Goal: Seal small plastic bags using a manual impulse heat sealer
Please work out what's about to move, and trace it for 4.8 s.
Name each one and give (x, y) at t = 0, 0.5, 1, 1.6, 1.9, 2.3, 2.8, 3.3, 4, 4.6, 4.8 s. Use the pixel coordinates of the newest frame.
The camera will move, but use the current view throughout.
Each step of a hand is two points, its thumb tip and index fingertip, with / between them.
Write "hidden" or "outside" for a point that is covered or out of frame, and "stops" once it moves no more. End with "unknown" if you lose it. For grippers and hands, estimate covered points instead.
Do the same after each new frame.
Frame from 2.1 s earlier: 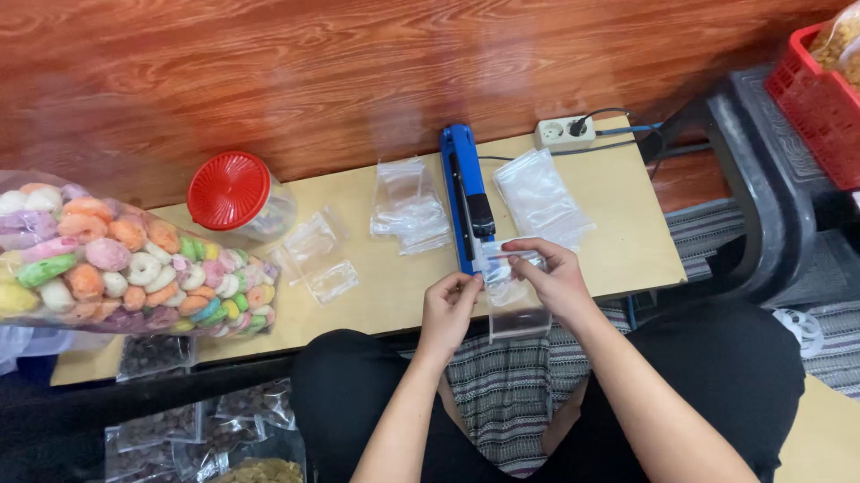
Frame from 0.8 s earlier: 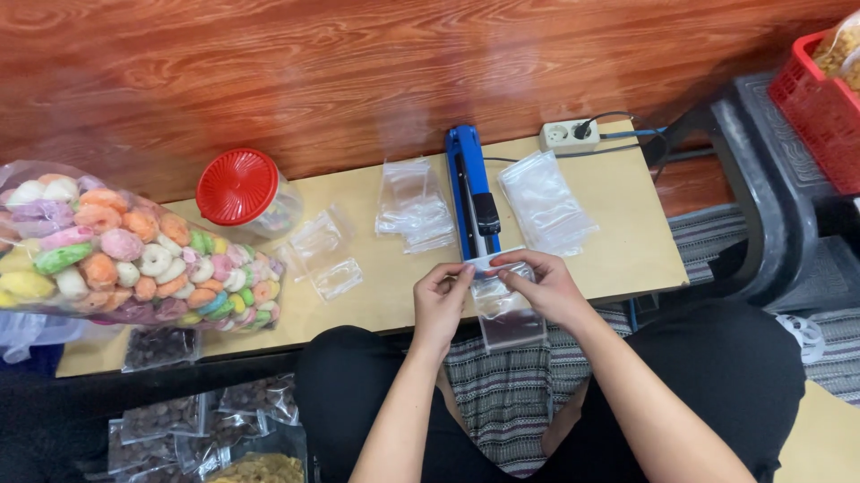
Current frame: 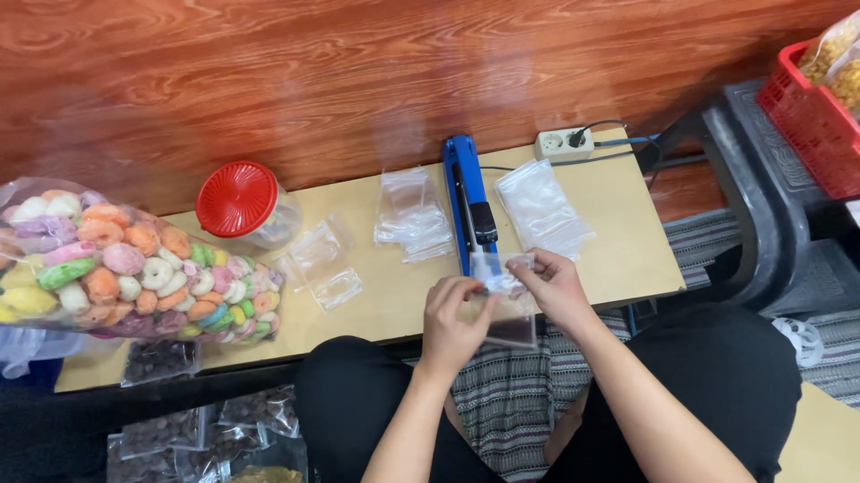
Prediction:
small clear zip bag: (505, 299) (493, 304) (521, 279) (514, 275) (514, 276) stops
left hand: (497, 293)/(483, 286) (473, 305)/(493, 263) (516, 317)/(516, 325) (493, 304)/(504, 313) (499, 303)/(506, 306) (476, 287)/(463, 282) (496, 311)/(488, 314) (485, 304)/(485, 309) (478, 228)/(479, 205) stops
right hand: (510, 266)/(507, 268) (504, 277)/(518, 280) (533, 248)/(539, 241) (516, 241)/(513, 231) (506, 252)/(502, 230) stops

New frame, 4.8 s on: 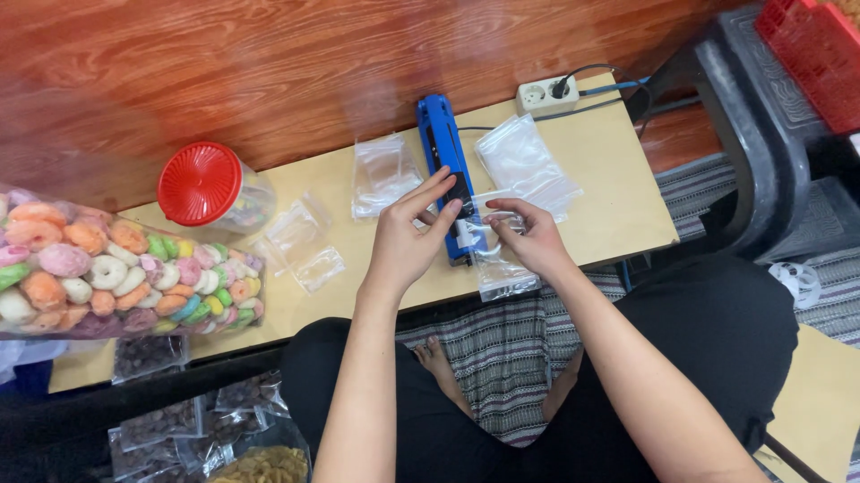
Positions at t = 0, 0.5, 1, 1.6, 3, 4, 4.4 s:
small clear zip bag: (504, 250) (503, 250) (504, 250) (504, 250) (502, 247) (508, 238) (531, 237)
left hand: (456, 204)/(454, 178) (459, 209)/(456, 182) (461, 222)/(455, 192) (460, 228)/(458, 197) (464, 244)/(464, 217) (452, 202)/(437, 162) (489, 299)/(485, 292)
right hand: (491, 223)/(487, 201) (491, 223)/(487, 202) (491, 224)/(487, 202) (493, 224)/(489, 203) (493, 222)/(489, 201) (501, 217)/(498, 194) (543, 208)/(545, 182)

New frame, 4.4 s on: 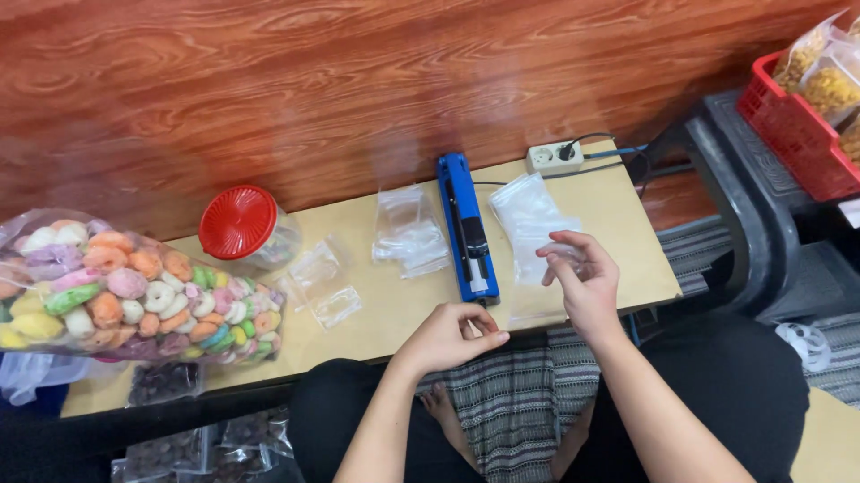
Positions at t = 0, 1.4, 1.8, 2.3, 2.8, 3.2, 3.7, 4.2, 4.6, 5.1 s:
small clear zip bag: (540, 282) (509, 295) (509, 295) (507, 300) (506, 301) (508, 305) (511, 306) (511, 306) (515, 296) (516, 295)
left hand: (500, 339)/(496, 333) (480, 273)/(461, 256) (477, 270)/(458, 255) (461, 266)/(445, 253) (477, 272)/(456, 253) (474, 273)/(452, 248) (470, 275)/(446, 239) (470, 272)/(447, 241) (500, 291)/(497, 286) (489, 289)/(486, 284)
right hand: (551, 256)/(553, 233) (519, 277)/(507, 261) (515, 276)/(503, 259) (515, 277)/(520, 231) (515, 276)/(515, 231) (514, 282)/(507, 241) (514, 283)/(506, 244) (513, 279)/(506, 245) (515, 257)/(508, 257) (522, 249)/(520, 268)

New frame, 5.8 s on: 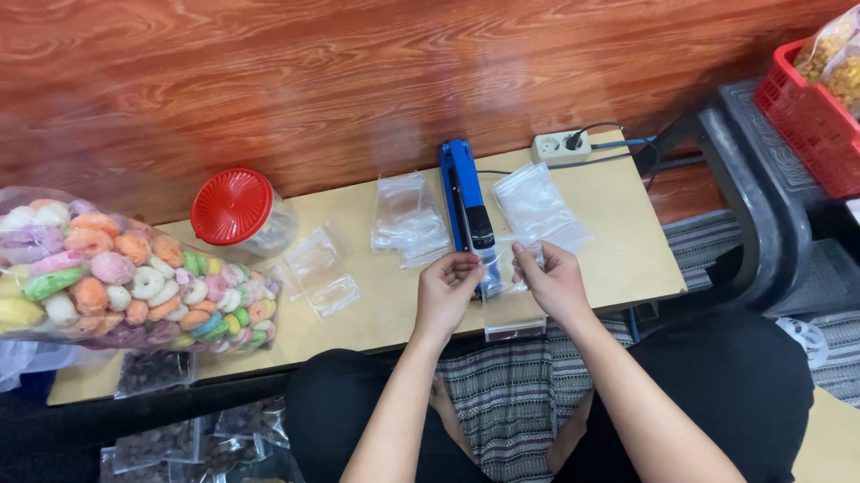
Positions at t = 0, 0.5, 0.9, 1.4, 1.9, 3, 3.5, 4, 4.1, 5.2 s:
small clear zip bag: (512, 288) (507, 296) (505, 296) (525, 283) (538, 217) stops
small clear zip bag: hidden hidden hidden hidden (405, 219) (452, 259) (488, 313) (544, 328) (547, 320) (529, 276)
left hand: (482, 268)/(479, 260) (470, 261)/(470, 258) (467, 264)/(467, 259) (455, 250)/(445, 241) (401, 230)/(357, 222) (427, 275)/(401, 255) (491, 289)/(491, 288) (539, 321)/(547, 326) (542, 322)/(553, 328) (523, 295)/(533, 303)
right hand: (514, 245)/(515, 268) (506, 254)/(509, 274) (503, 255)/(506, 275) (533, 269)/(532, 237) (564, 218)/(561, 185) (540, 269)/(507, 259) (516, 288)/(529, 302) (554, 260)/(548, 303) (552, 274)/(550, 292) (536, 227)/(528, 241)

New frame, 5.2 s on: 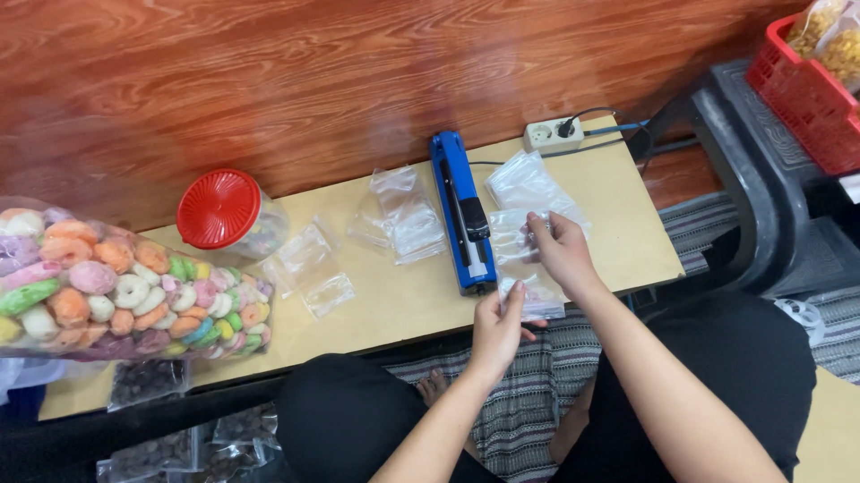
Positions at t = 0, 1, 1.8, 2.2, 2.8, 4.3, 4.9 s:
small clear zip bag: (525, 266) (514, 269) stops
left hand: (520, 285)/(530, 293) (494, 293)/(514, 304) (527, 309)/(524, 329) (459, 225)/(457, 199) (477, 228)/(472, 198) (477, 240)/(472, 213) (476, 256)/(475, 234)
right hand: (530, 215)/(523, 230) (497, 234)/(517, 206) (502, 242)/(499, 228) stops

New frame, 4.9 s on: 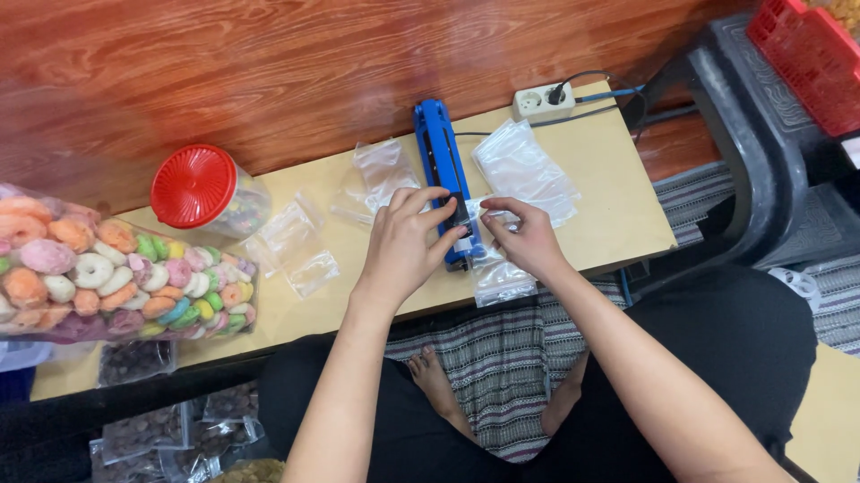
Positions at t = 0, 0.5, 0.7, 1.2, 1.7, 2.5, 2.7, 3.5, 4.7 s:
small clear zip bag: (500, 252) (500, 251) (500, 251) (499, 251) (501, 250) (503, 251) (502, 252) (495, 263) (493, 271)
left hand: (458, 232)/(458, 209) (460, 243)/(459, 217) (462, 245)/(461, 220) (463, 248)/(460, 227) (463, 249)/(460, 228) (465, 236)/(462, 210) (424, 221)/(413, 189) (456, 240)/(452, 234) (452, 237)/(434, 217)
right hand: (487, 218)/(483, 204) (487, 218)/(482, 204) (487, 218)/(483, 204) (487, 217)/(483, 203) (490, 214)/(485, 202) (490, 215)/(485, 202) (491, 215)/(485, 201) (494, 229)/(501, 222) (491, 238)/(495, 197)

